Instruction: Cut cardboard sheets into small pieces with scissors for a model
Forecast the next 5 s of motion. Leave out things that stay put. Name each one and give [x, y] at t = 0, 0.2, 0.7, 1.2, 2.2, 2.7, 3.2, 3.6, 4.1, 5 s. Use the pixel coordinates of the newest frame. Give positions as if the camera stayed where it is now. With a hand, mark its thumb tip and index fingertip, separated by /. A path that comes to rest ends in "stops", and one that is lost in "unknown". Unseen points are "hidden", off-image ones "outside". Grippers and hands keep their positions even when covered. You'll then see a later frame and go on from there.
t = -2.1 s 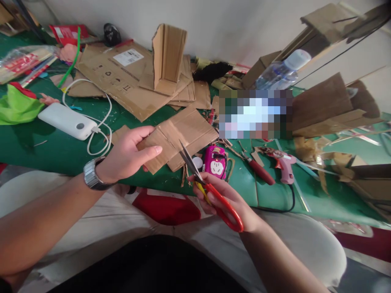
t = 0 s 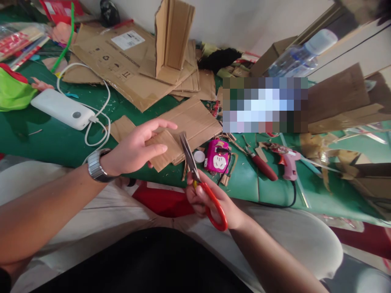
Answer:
red and yellow handled scissors: [201, 183] [204, 180] [205, 188] [202, 189] [200, 193] [202, 192] [204, 194] [206, 186] [205, 186] [217, 182]
rectangular cardboard piece: [164, 150] [167, 149] [177, 157] [176, 162] [175, 163] [177, 162] [177, 172] [179, 164] [177, 148] [192, 171]
left hand: [168, 147]/[178, 130] [171, 146]/[168, 134] [179, 155]/[169, 143] [179, 158]/[164, 148] [176, 160]/[166, 149] [177, 160]/[167, 147] [178, 168]/[170, 158] [179, 163]/[177, 148] [170, 159]/[170, 160] [186, 170]/[186, 165]
right hand: [195, 185]/[189, 186] [201, 184]/[192, 182] [196, 193]/[188, 185] [193, 190]/[189, 193] [190, 194]/[186, 196] [197, 192]/[187, 197] [192, 193]/[185, 196] [200, 183]/[189, 189] [204, 180]/[189, 188] [194, 182]/[196, 187]

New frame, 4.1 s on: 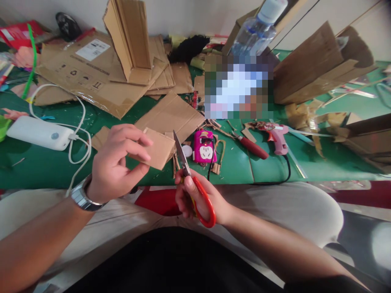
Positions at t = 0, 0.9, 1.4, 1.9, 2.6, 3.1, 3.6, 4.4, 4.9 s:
red and yellow handled scissors: [191, 179] [201, 173] [199, 173] [200, 171] [204, 171] [203, 175] [202, 175] [196, 174] [194, 175]
rectangular cardboard piece: [154, 148] [175, 167] [169, 184] [172, 176] [175, 175] [175, 180] stops
small cardboard square: [101, 138] [101, 138] [101, 138] [106, 137] [115, 135] [167, 181] [168, 177] [165, 179] [166, 182]
left hand: [150, 160]/[147, 162] [169, 168]/[170, 162] [163, 172]/[155, 185] [120, 145]/[105, 122] [121, 143]/[119, 121] [161, 191]/[179, 158] [164, 207]/[181, 159] [173, 181]/[180, 160] [175, 187]/[180, 162]
right hand: [184, 174]/[178, 184] [177, 177]/[183, 181] [175, 183]/[183, 177] [180, 175]/[184, 170] [184, 171]/[189, 168] [182, 177]/[187, 176] [175, 186]/[186, 178] [168, 202]/[188, 176] unknown

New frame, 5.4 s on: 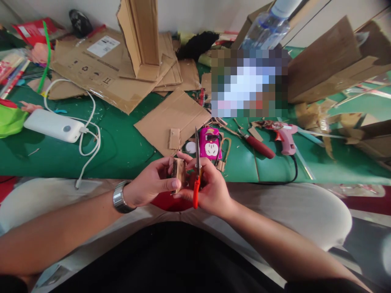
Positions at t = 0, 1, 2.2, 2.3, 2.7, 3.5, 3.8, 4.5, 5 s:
red and yellow handled scissors: [197, 171] hidden [197, 174] [195, 176] [205, 165] [203, 163] [208, 160] [213, 162] [225, 160]
rectangular cardboard piece: [179, 174] [180, 170] [180, 173] [180, 173] [179, 172] [176, 180] [173, 168] [177, 168] [180, 174]
small cardboard square: [175, 173] [171, 168] [176, 172] [175, 173] [172, 170] [174, 176] [173, 165] [178, 163] [182, 169]
left hand: [181, 186]/[185, 169] [177, 166]/[183, 159] [177, 161]/[186, 161] [180, 165]/[187, 162] [179, 168]/[186, 162] [184, 185]/[180, 180] [181, 167]/[179, 161] [182, 172]/[180, 161] [179, 178]/[181, 173]

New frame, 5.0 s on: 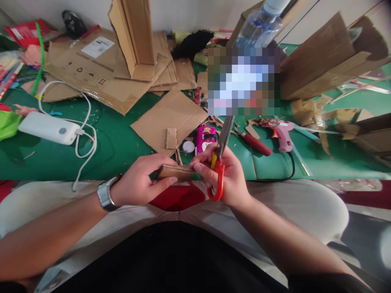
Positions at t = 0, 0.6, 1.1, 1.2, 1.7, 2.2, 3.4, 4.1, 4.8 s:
red and yellow handled scissors: [220, 159] [222, 158] [208, 163] [207, 161] [205, 169] [203, 180] [212, 164] [210, 168] [188, 171]
rectangular cardboard piece: [177, 173] [174, 170] [156, 151] [159, 151] [176, 171] [176, 194] [181, 164] [178, 168] [153, 148]
small cardboard square: [177, 168] [174, 167] [156, 148] [159, 148] [176, 167] [175, 191] [181, 160] [178, 164] [154, 146]
left hand: [176, 177]/[177, 172] [164, 169]/[175, 167] [147, 148]/[160, 145] [156, 152]/[161, 148] [177, 176]/[177, 170] [161, 225]/[184, 190] [172, 168]/[171, 165] [168, 169]/[168, 162] [154, 140]/[149, 146]
right hand: [192, 164]/[205, 158] [197, 162]/[208, 158] [192, 175]/[195, 167] [192, 173]/[193, 163] [182, 182]/[191, 171] [182, 199]/[186, 184] [187, 170]/[197, 162] [184, 176]/[193, 168] [169, 190]/[178, 172]

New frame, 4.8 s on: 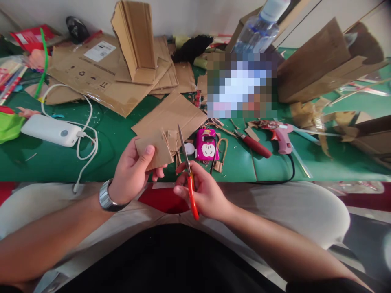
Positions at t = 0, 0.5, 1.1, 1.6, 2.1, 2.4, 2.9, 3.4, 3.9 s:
red and yellow handled scissors: [189, 173] [187, 185] [182, 187] [183, 187] [187, 186] [191, 184] [186, 186] stops
rectangular cardboard piece: [153, 150] [151, 145] [153, 152] [152, 153] [156, 160] stops
small cardboard square: [155, 148] [152, 144] [153, 151] [153, 152] [157, 158] stops
left hand: [155, 142]/[150, 148] [149, 140]/[145, 132] [157, 151]/[149, 138] [157, 154]/[147, 138] [161, 161]/[155, 143] [159, 162]/[157, 145] stops
right hand: [169, 192]/[178, 174] [172, 200]/[176, 189] [166, 211]/[171, 187] [166, 201]/[174, 187] [170, 195]/[177, 188] [175, 194]/[181, 184] [168, 195]/[182, 188] [166, 195]/[186, 191] [167, 197]/[180, 193]

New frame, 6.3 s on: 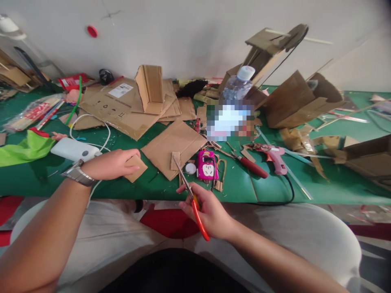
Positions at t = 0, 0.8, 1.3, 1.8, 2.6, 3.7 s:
red and yellow handled scissors: [192, 196] [193, 195] [193, 197] [192, 197] [201, 192] [209, 186]
rectangular cardboard piece: [134, 168] [133, 158] [131, 162] [131, 162] [132, 158] [180, 187]
small cardboard square: [134, 169] [133, 159] [131, 162] [131, 162] [132, 159] [180, 188]
small narrow cardboard offcut: [175, 160] [175, 160] [177, 160] [119, 143] [116, 140] [116, 140]
left hand: [140, 167]/[137, 164] [150, 160]/[149, 146] [177, 171]/[183, 150] [123, 150]/[123, 140] [134, 165]/[134, 149] [162, 156]/[150, 132]
right hand: [178, 205]/[178, 195] [179, 203]/[178, 193] [179, 206]/[178, 194] [178, 206]/[178, 197] [188, 192]/[186, 192] [186, 194]/[194, 186]

